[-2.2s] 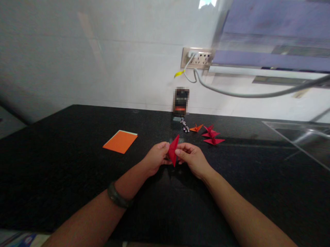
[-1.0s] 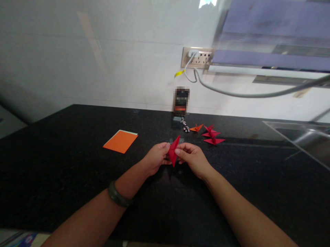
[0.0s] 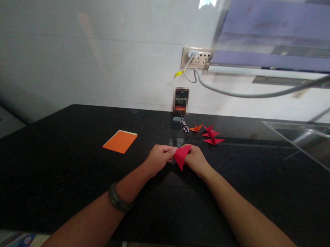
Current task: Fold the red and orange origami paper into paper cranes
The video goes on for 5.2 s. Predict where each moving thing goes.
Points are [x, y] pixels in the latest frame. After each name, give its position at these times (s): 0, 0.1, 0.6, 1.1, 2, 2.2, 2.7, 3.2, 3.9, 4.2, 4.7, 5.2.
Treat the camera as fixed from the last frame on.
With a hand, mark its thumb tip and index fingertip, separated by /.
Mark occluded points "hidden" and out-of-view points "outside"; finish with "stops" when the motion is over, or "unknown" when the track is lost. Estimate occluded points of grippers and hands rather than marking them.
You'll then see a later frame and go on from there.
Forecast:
partly folded red origami paper: [181, 156] [181, 156] [181, 158] [176, 148] [183, 150] [183, 150] [178, 146] [175, 143] [177, 147] [177, 148] [175, 149] [172, 150]
left hand: [179, 149]/[181, 153] [179, 149]/[180, 153] [177, 150]/[176, 159] [172, 141]/[171, 148] [183, 157]/[179, 161] [183, 157]/[179, 160] [181, 152]/[178, 155] [179, 149]/[176, 149] [177, 145]/[177, 153] [178, 146]/[178, 154] [175, 145]/[174, 146] [172, 141]/[171, 143]
right hand: [176, 154]/[179, 154] [177, 154]/[180, 155] [180, 155]/[179, 155] [187, 138]/[180, 145] [180, 146]/[182, 147] [183, 144]/[184, 145] [179, 147]/[180, 149] [177, 150]/[179, 154] [176, 150]/[179, 152] [185, 140]/[183, 155] [176, 150]/[183, 159] [178, 148]/[184, 145]

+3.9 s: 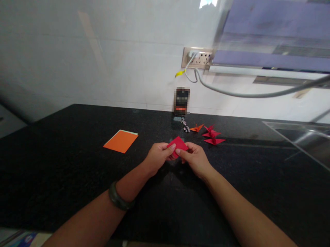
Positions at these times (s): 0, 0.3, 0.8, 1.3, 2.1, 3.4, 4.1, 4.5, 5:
partly folded red origami paper: [177, 147] [177, 148] [175, 149] [173, 150] [177, 149] [172, 155] stops
left hand: [178, 145]/[177, 153] [178, 146]/[178, 154] [175, 145]/[174, 146] [173, 141]/[172, 143] [175, 144]/[177, 146] [176, 145]/[173, 149] [175, 145]/[173, 148] [176, 145]/[174, 148] [176, 147]/[175, 150]
right hand: [177, 150]/[179, 152] [185, 140]/[183, 155] [176, 150]/[183, 159] [179, 148]/[184, 145] [181, 146]/[177, 142] [179, 159]/[169, 154] [175, 153]/[180, 158] [175, 154]/[180, 158] [175, 157]/[181, 160]

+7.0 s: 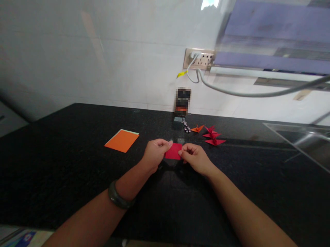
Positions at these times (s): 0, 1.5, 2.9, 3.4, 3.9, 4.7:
partly folded red origami paper: [173, 152] [173, 146] [178, 147] [179, 148] stops
left hand: [174, 142]/[171, 147] [172, 144]/[174, 149] [181, 153]/[181, 150] [180, 153]/[179, 160] [180, 150]/[179, 157] [183, 152]/[181, 159]
right hand: [179, 151]/[182, 156] [179, 155]/[176, 149] [182, 147]/[182, 151] [183, 146]/[184, 150] [182, 145]/[186, 139] [184, 142]/[183, 151]

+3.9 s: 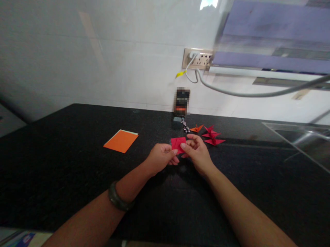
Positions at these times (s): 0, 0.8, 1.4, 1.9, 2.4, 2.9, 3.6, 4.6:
partly folded red origami paper: [178, 145] [180, 146] [182, 146] [177, 154] [176, 149] [176, 149] [175, 151] [172, 154]
left hand: [179, 150]/[178, 157] [182, 152]/[180, 160] [178, 150]/[177, 154] [176, 143]/[177, 149] [176, 146]/[174, 143] [175, 146]/[175, 143] [173, 144]/[175, 146] [173, 145]/[174, 147]
right hand: [181, 145]/[185, 139] [183, 142]/[182, 151] [183, 143]/[184, 149] [180, 152]/[173, 151] [181, 145]/[181, 147] [180, 147]/[180, 147] [181, 149]/[175, 144] [181, 155]/[171, 151]

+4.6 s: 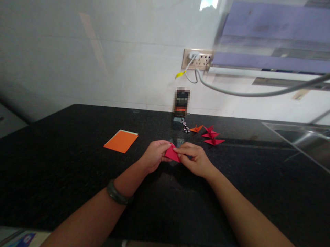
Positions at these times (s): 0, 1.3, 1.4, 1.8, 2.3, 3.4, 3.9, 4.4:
right hand: [180, 155]/[171, 151] [179, 153]/[172, 148] [179, 154]/[171, 149] [179, 156]/[170, 152] [178, 157]/[169, 154] [176, 150]/[177, 156] [175, 152]/[178, 157] [175, 156]/[173, 155]

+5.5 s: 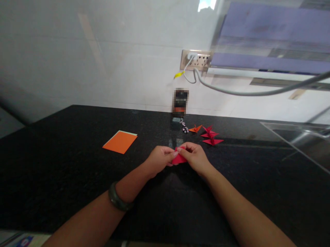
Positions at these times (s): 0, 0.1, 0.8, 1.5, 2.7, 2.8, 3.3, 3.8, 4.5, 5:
partly folded red origami paper: [178, 156] [177, 154] [174, 146] [177, 144] [178, 145] [178, 145] [180, 148] stops
left hand: [181, 153]/[180, 157] [178, 150]/[177, 154] [171, 147]/[174, 144] [175, 149]/[179, 147] [177, 150]/[178, 154] [176, 150]/[178, 154] [175, 152]/[177, 153] [177, 149]/[176, 149] stops

